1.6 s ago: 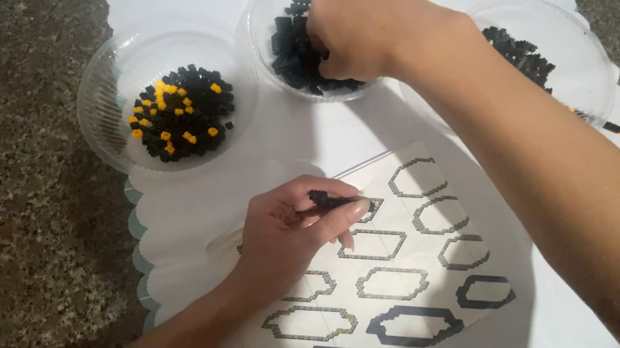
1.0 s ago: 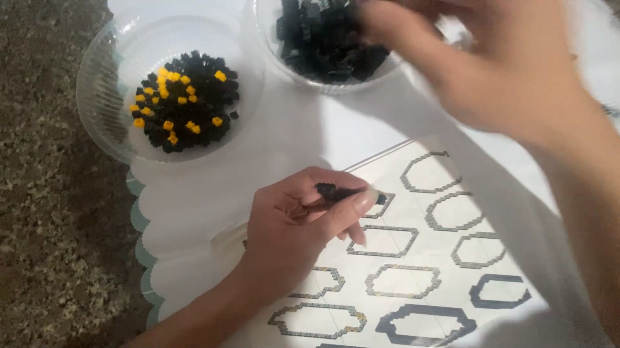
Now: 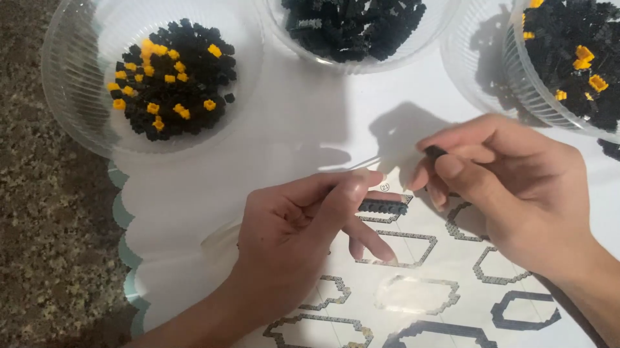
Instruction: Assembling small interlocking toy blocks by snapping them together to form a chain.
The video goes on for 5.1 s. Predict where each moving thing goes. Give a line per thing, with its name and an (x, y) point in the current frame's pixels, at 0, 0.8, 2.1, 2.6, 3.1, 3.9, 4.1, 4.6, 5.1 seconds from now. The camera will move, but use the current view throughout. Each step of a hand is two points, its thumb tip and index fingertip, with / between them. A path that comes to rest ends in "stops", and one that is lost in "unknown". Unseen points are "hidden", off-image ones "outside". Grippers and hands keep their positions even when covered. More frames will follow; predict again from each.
long black block chain: (368, 204) (372, 200) (373, 193) (356, 196) (336, 177) (340, 183) (340, 184) stops
narrow black toy block: (435, 154) (430, 186) (420, 171) (409, 194) (436, 177) (397, 195) (396, 196) (395, 196) (391, 196)
left hand: (356, 186)/(386, 182) (365, 191)/(378, 187) (370, 206)/(370, 172) (373, 210)/(357, 165) (352, 185)/(349, 173) (346, 181)/(354, 178) (349, 182)/(355, 180) (350, 186)/(358, 181) (350, 188)/(358, 183)
right hand: (444, 163)/(429, 148) (440, 186)/(430, 190) (429, 175)/(423, 172) (423, 197)/(410, 205) (447, 183)/(439, 175) (415, 195)/(405, 200) (418, 197)/(404, 199) (413, 193)/(397, 204) (409, 195)/(396, 204)

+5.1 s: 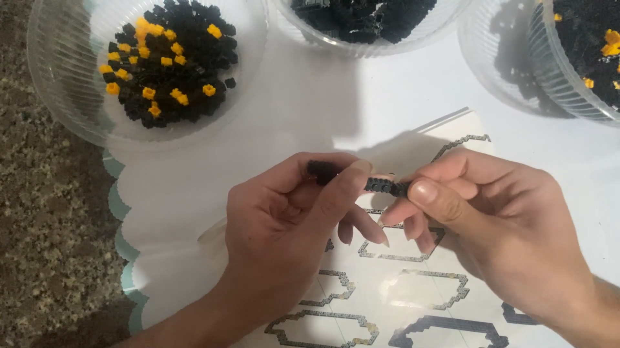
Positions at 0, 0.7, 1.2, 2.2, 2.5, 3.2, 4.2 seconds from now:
long black block chain: (351, 180) (356, 179) (353, 179) (358, 187) (362, 193) (384, 205) (398, 216)
narrow black toy block: (402, 189) (394, 187) (391, 185) (405, 196) (410, 200) (432, 209) hidden
left hand: (359, 179)/(367, 174) (356, 179)/(366, 171) (356, 177)/(363, 170) (374, 201)/(370, 179) (377, 206)/(372, 179) (332, 178)/(368, 191) (388, 226)/(383, 202)
right hand: (421, 188)/(407, 197) (404, 189)/(397, 204) (402, 188)/(396, 202) (398, 209)/(418, 184) (398, 211)/(422, 188) (416, 218)/(436, 194) (427, 233)/(442, 206)

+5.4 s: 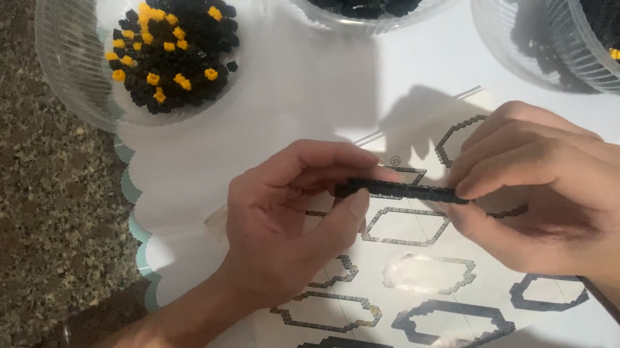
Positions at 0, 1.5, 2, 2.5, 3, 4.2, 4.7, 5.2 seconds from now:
long black block chain: (402, 191) (389, 182) (387, 188) (366, 195) (360, 176) (360, 173) (356, 167) (360, 174)
left hand: (368, 199)/(374, 167) (365, 195)/(375, 163) (388, 213)/(378, 161) (406, 216)/(412, 187) (399, 189)/(404, 190) (387, 179)/(406, 182) (384, 170)/(407, 178) (386, 176)/(412, 185)
right hand: (437, 204)/(464, 188) (429, 198)/(431, 182) (427, 211)/(437, 176) (425, 234)/(441, 193) outside (572, 42)/(568, 28) unknown

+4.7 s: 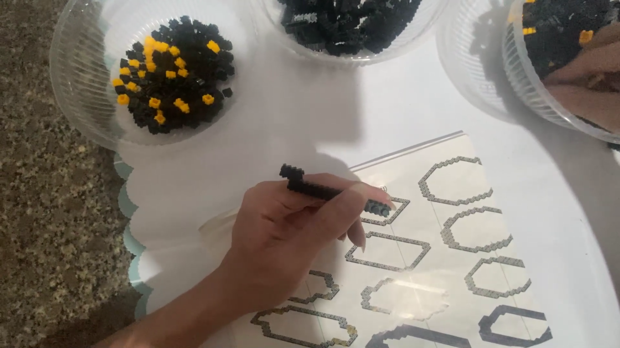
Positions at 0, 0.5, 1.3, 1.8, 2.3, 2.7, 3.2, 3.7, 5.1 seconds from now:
long black block chain: (334, 194) (338, 200) (337, 198) (332, 207) (320, 190) (324, 192) (334, 220) (335, 220) (348, 248)
short black toy block: hidden hidden (440, 184) (412, 203) (411, 179) (412, 182) (413, 176) stops
left hand: (357, 198)/(380, 204) (359, 203)/(385, 212) (369, 212)/(381, 200) (372, 218)/(377, 203) (347, 193)/(371, 185) (351, 198)/(374, 183) (371, 227)/(383, 206) (369, 227)/(384, 204) (382, 258)/(400, 240)

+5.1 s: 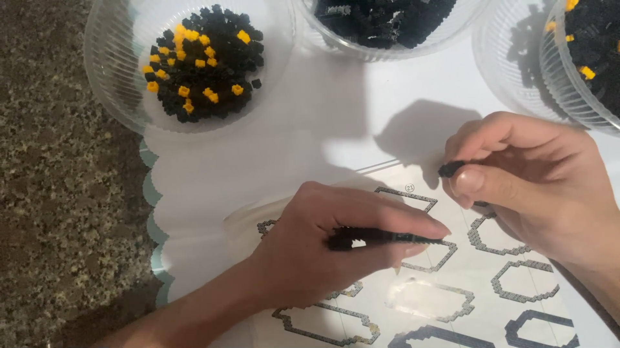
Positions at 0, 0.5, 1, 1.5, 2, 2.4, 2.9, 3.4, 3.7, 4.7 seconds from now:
long black block chain: (384, 237) (383, 236) (383, 238) (381, 222) (374, 211) (364, 186) (358, 174) stops
short black toy block: (450, 169) (449, 169) (450, 171) (449, 172) (451, 174) (446, 186) (432, 178) (428, 182) stops
left hand: (419, 248)/(440, 231) (417, 246)/(439, 229) (418, 246)/(437, 232) (416, 241)/(432, 216) (416, 226)/(429, 208) (389, 187)/(416, 179) (380, 175)/(404, 173) (381, 179)/(409, 168) (386, 181)/(413, 166) (389, 181)/(415, 167)
right hand: (460, 178)/(457, 166) (456, 179)/(455, 172) (455, 180)/(457, 171) (456, 182)/(455, 171) (458, 185)/(459, 174) (457, 189)/(443, 169) (449, 183)/(436, 173) (443, 187)/(432, 176) stops

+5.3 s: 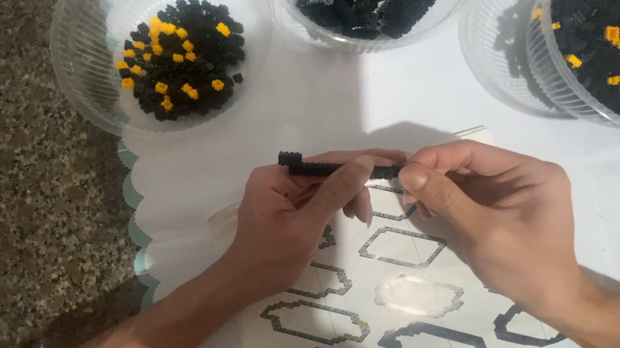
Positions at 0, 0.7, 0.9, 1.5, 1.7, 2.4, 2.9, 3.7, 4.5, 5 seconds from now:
long black block chain: (341, 170) (351, 179) (356, 183) (350, 186) (348, 185) (358, 190) (357, 190) (344, 191) (357, 207) (360, 209)
short black toy block: (398, 172) (411, 187) (417, 191) (410, 195) (408, 195) (415, 196) (416, 199) hidden hidden hidden
left hand: (360, 166)/(394, 160) (366, 178)/(396, 172) (374, 192)/(396, 180) (381, 200)/(394, 194) (378, 196)/(382, 219) (310, 162)/(392, 177) (380, 206)/(395, 190) (387, 213)/(393, 195) (409, 217)/(422, 206) (413, 218)/(425, 211)
right hand: (409, 177)/(407, 177) (387, 203)/(415, 172) (401, 201)/(422, 173) (391, 203)/(406, 178) (380, 203)/(402, 175) (399, 203)/(416, 179) (404, 204)/(416, 181) (399, 217)/(416, 192) outside (213, 13)/(213, 29)

